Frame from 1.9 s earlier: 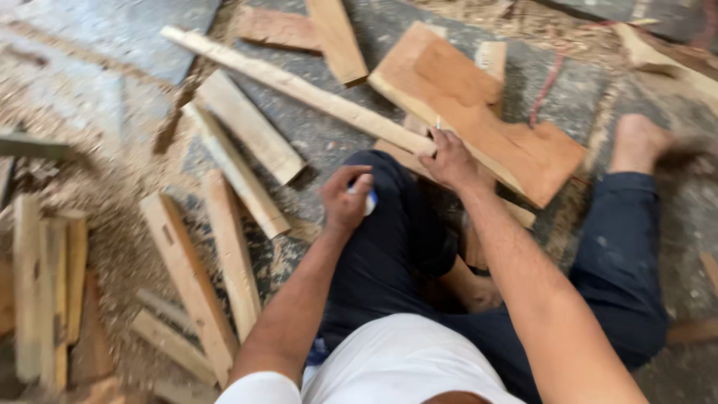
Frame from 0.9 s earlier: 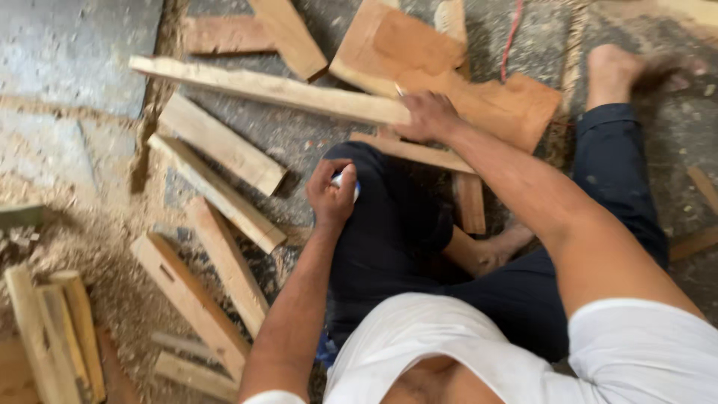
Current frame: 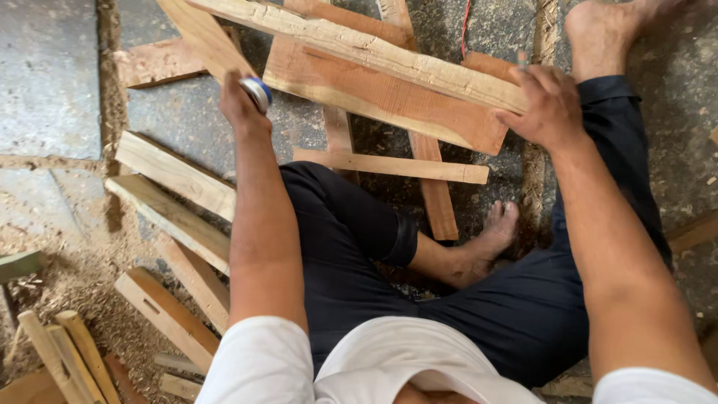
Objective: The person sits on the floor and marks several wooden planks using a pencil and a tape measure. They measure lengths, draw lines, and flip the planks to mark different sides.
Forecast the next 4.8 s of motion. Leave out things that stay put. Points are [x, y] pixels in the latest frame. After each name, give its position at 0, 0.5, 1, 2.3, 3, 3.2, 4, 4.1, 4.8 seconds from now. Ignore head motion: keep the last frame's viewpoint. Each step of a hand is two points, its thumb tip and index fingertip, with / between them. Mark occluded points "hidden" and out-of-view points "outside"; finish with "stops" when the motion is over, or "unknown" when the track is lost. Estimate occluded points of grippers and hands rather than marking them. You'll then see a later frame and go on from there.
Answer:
long pale rough-edged plank: [353, 47] [381, 66] [399, 75] [371, 66] [375, 68] [376, 68] [390, 72] [404, 75] [395, 73]
white and blue tape measure: [256, 93] [262, 53] [266, 68] [259, 62] [260, 62] [260, 62] stops
pencil: [522, 61] [579, 99] [590, 97] stops
left hand: [230, 69]/[236, 68] [238, 22]/[252, 34] [249, 37]/[259, 47] [251, 36]/[254, 47] [251, 32]/[256, 46] [250, 33]/[254, 45] [248, 39]/[257, 49] stops
right hand: [497, 116]/[519, 72] [548, 147]/[573, 119] [564, 151]/[585, 124] [551, 143]/[576, 113] [551, 143]/[577, 112] [550, 141]/[576, 110] [556, 142]/[579, 114] [560, 144]/[580, 116] [561, 145]/[583, 118]

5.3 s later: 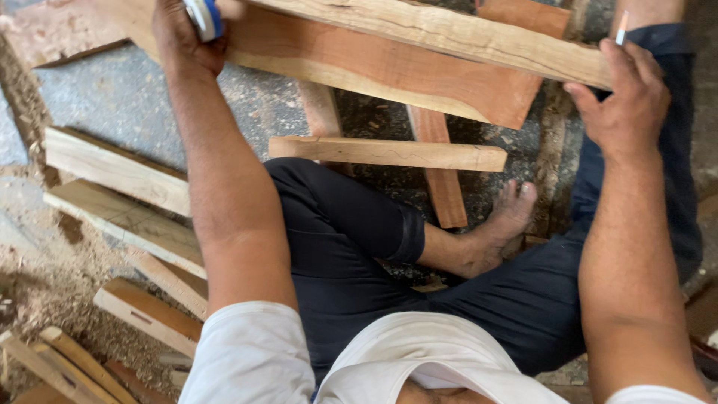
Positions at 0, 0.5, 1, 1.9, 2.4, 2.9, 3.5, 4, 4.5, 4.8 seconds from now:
long pale rough-edged plank: [376, 16] outside outside outside [368, 1] [363, 2] outside outside outside outside
white and blue tape measure: [202, 17] [208, 93] [212, 160] stops
pencil: [620, 30] [614, 109] [423, 150] [402, 160] [246, 36] hidden hidden [237, 30] [379, 65] [453, 83]
left hand: outside [212, 112]/[201, 118] [378, 157]/[387, 136] [434, 17]/[431, 8] [421, 7]/[407, 15] [428, 17]/[411, 20] outside outside outside outside
right hand: [568, 91]/[609, 52] [640, 100]/[641, 123] [437, 157]/[439, 145] [408, 167]/[413, 163] [242, 37]/[251, 37] [272, 20]/[278, 28] [594, 94]/[599, 102] [251, 53]/[242, 22] [356, 61]/[350, 48] [563, 109]/[561, 108]

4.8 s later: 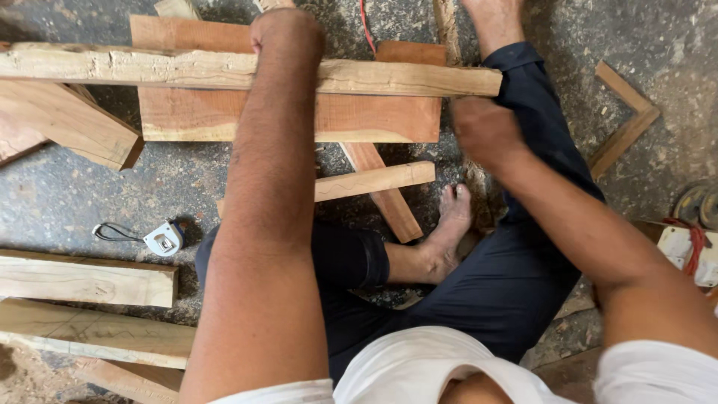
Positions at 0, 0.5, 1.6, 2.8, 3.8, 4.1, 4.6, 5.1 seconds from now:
long pale rough-edged plank: [236, 71] [263, 62] [268, 61] [268, 61] [268, 61] [268, 61] [260, 60] [252, 58]
pencil: [368, 117] [461, 120] [445, 139] hidden hidden hidden hidden [418, 62]
short slotted plank with pencil lines: [331, 187] [331, 187] [331, 187] [331, 187] [331, 187] [331, 187] [258, 160] [259, 160]
left hand: [306, 47]/[299, 44] [316, 86]/[302, 77] [249, 182]/[243, 170] [324, 230]/[308, 202] [281, 226]/[271, 210] [152, 257]/[141, 236] [311, 142]/[301, 105] [286, 145]/[288, 119]
right hand: [462, 119]/[461, 119] [468, 129]/[457, 124] [446, 149]/[439, 141] [545, 68]/[538, 51] [398, 162]/[416, 150] [524, 70]/[545, 45] [420, 105]/[439, 48] [406, 111]/[410, 62]

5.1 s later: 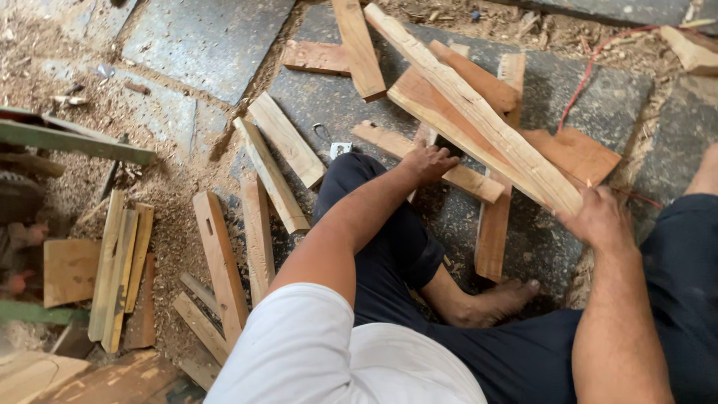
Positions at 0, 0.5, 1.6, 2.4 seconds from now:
long pale rough-edged plank: [471, 108] [476, 105] [495, 114] [475, 149]
short slotted plank with pencil lines: [426, 160] [419, 71] [435, 82] [435, 82]
left hand: [447, 168]/[461, 156] [396, 89]/[416, 51] [273, 154]/[271, 155] [282, 209]/[261, 179]
right hand: [553, 213]/[582, 183] [545, 215]/[580, 187] [611, 234]/[611, 228] [467, 189]/[463, 181]

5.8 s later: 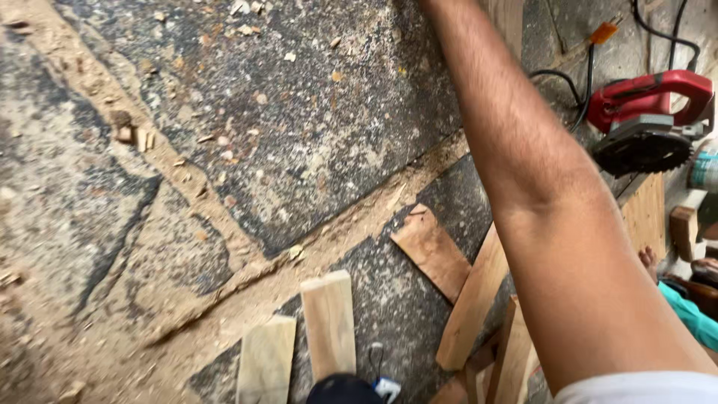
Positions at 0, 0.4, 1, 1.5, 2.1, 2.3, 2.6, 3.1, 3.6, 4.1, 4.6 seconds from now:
pencil: hidden [388, 19] [360, 189] hidden hidden hidden hidden hidden hidden outside outside
thick pale wooden beam: hidden outside [337, 153] outside outside outside outside outside outside outside outside

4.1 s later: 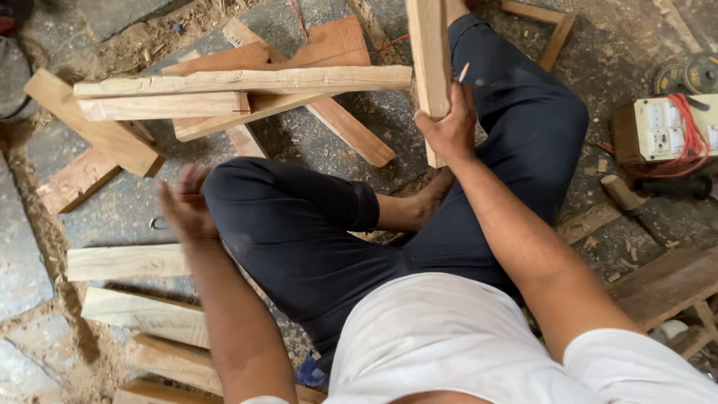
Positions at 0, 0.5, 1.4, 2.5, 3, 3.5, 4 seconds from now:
long pale rough-edged plank: [247, 82] [247, 82] [247, 82] [247, 82] [247, 82] [294, 106] [278, 104]
pencil: [462, 74] [442, 44] [414, 2] hidden [319, 120] hidden hidden
short slotted plank with pencil lines: [165, 107] [165, 107] [165, 107] [198, 147] [239, 149] [264, 154] [266, 153]
thick pale wooden beam: [430, 56] [381, 90] outside [370, 21] stops
left hand: [153, 174]/[189, 156] [406, 192]/[384, 178] [272, 132]/[284, 135] [194, 166]/[183, 171] [267, 164]/[281, 162] [288, 161]/[291, 161] [289, 159]/[292, 157]
right hand: [421, 112]/[439, 86] [410, 128]/[389, 107] [387, 32]/[405, 15] [299, 149]/[287, 116] [320, 154]/[312, 126] [434, 59]/[445, 43] [415, 60]/[425, 36]

